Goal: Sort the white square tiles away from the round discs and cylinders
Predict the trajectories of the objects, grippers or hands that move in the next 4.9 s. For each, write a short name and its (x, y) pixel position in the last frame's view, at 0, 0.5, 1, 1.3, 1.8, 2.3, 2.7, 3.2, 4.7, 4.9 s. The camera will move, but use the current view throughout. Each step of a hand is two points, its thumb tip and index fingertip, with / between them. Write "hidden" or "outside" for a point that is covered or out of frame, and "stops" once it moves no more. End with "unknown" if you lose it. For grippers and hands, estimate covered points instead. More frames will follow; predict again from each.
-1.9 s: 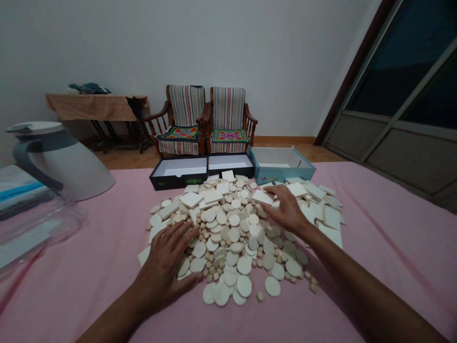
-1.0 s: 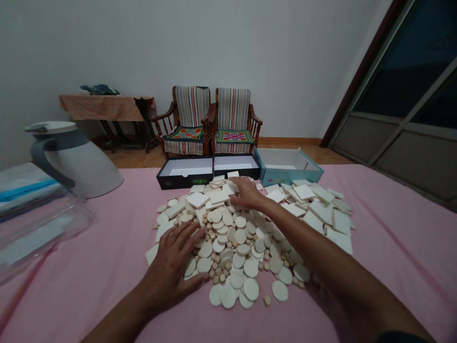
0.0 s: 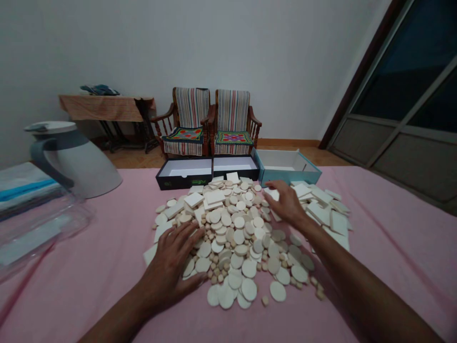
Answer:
white square tile: (216, 197) (215, 198) (313, 192) (319, 195) hidden hidden hidden hidden hidden hidden
right hand: (266, 193)/(264, 186) (220, 205)/(218, 193) (308, 196)/(313, 188) (318, 200)/(322, 192) (307, 203)/(304, 194) (271, 219)/(262, 205) (268, 217)/(260, 210) (266, 219)/(259, 212) (239, 186)/(248, 179) (241, 190)/(243, 182)

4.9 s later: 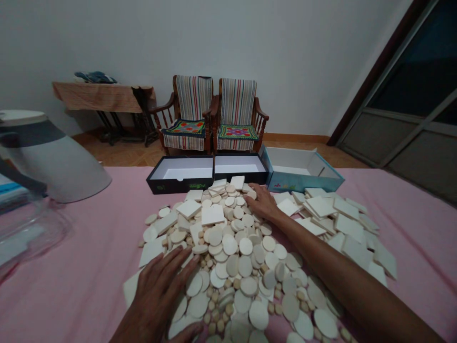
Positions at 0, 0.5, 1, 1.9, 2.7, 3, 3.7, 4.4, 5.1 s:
white square tile: (238, 182) (238, 182) (238, 182) (238, 182) (238, 182) (238, 182) (238, 182) (216, 182) (212, 185)
white square tile: (251, 192) (228, 199) (227, 195) (227, 195) (227, 195) (227, 195) (228, 196) (226, 224) (226, 224)
left hand: (198, 315)/(199, 263) (199, 317)/(201, 266) (197, 322)/(203, 270) (194, 317)/(199, 265) (196, 313)/(197, 264) (196, 311)/(198, 263) (182, 285)/(184, 243) (193, 190)/(192, 191) (194, 190)/(187, 200)
right hand: (246, 196)/(249, 186) (240, 210)/(234, 200) (205, 232)/(198, 216) (246, 195)/(246, 194) (266, 210)/(258, 198) (266, 215)/(257, 208) (241, 196)/(240, 192) (218, 185)/(222, 183) (212, 187)/(217, 185)

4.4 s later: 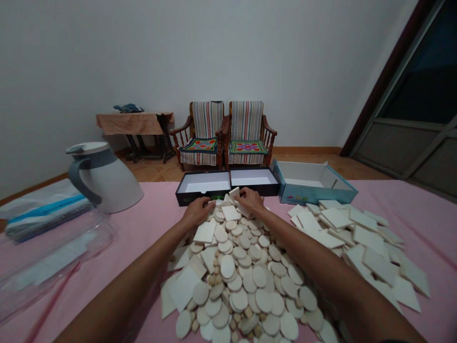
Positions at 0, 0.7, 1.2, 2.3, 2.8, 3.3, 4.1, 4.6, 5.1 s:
white square tile: (234, 193) (231, 197) (229, 198) (262, 204) (309, 217) hidden hidden hidden hidden
white square tile: hidden hidden hidden hidden (261, 215) (261, 215) (260, 215) (298, 211) hidden
bunch of white square tiles: hidden hidden hidden (208, 226) (208, 243) stops
left hand: (214, 201)/(213, 203) (215, 201)/(209, 210) (214, 207)/(209, 212) (210, 233)/(214, 215) (205, 251)/(209, 233) (201, 252)/(203, 240) (200, 254)/(204, 243) (199, 253)/(201, 245) (199, 255)/(199, 248)
right hand: (236, 196)/(239, 195) (231, 199)/(234, 196) (231, 201)/(232, 200) (269, 211)/(267, 214) (314, 214)/(313, 212) (278, 225)/(282, 218) (268, 224)/(261, 209) (293, 217)/(296, 205) (273, 228)/(268, 217)

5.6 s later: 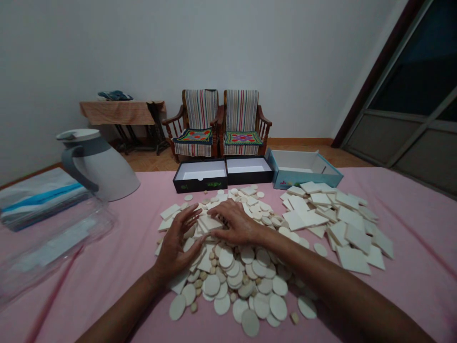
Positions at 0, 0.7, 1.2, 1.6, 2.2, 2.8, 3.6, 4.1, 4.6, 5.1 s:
black box with white interior: (249, 171) (249, 171) (249, 171) (249, 171) (249, 171) (249, 171) (249, 171) (249, 171) (247, 170) (247, 161)
bunch of white square tiles: (208, 224) (213, 220) (311, 188) (317, 193) stops
left hand: (203, 237)/(196, 208) (182, 217)/(189, 217) (183, 217)/(189, 216) (186, 219)/(189, 218) (186, 219)/(190, 218) stops
right hand: (213, 236)/(209, 215) (217, 236)/(213, 209) (305, 193)/(307, 182) (285, 208)/(284, 206) (273, 195)/(270, 192) (232, 195)/(237, 188) (243, 202)/(239, 201) (227, 197)/(225, 193) (250, 176)/(250, 174) (250, 166)/(252, 165)

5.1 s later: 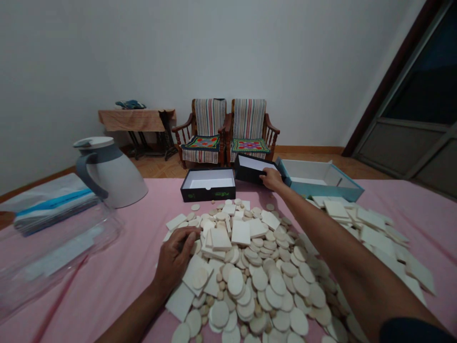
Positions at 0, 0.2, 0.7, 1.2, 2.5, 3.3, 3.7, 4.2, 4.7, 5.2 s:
left hand: (195, 235)/(199, 233) (195, 235)/(199, 234) (195, 231)/(197, 229) (207, 195)/(208, 191) (221, 205)/(223, 202) (233, 205)/(239, 203) (238, 198)/(236, 195) (225, 201)/(224, 201) (205, 211)/(204, 209) (210, 242)/(212, 235)
right hand: (260, 176)/(261, 174) (260, 181)/(260, 180) (258, 185)/(260, 183) (264, 207)/(262, 206) (270, 201)/(266, 200) (246, 209)/(242, 207) (244, 209)/(241, 205) (266, 193)/(263, 192) (263, 201)/(259, 199) (289, 211)/(282, 211)

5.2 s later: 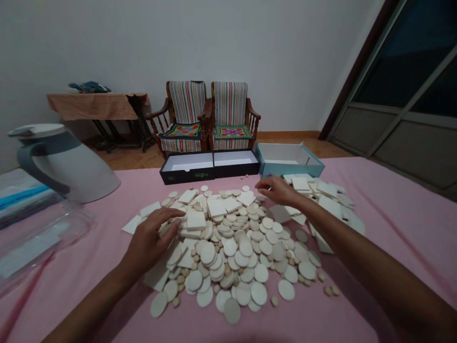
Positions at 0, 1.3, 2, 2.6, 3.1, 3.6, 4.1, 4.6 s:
left hand: (181, 224)/(184, 217) (181, 236)/(184, 227) stops
right hand: (260, 190)/(255, 190) (296, 240)/(288, 238) (276, 199)/(272, 201) (296, 241)/(289, 242) (295, 248)/(292, 250) (289, 229)/(283, 227) (273, 205)/(270, 206) (296, 267)/(291, 265)

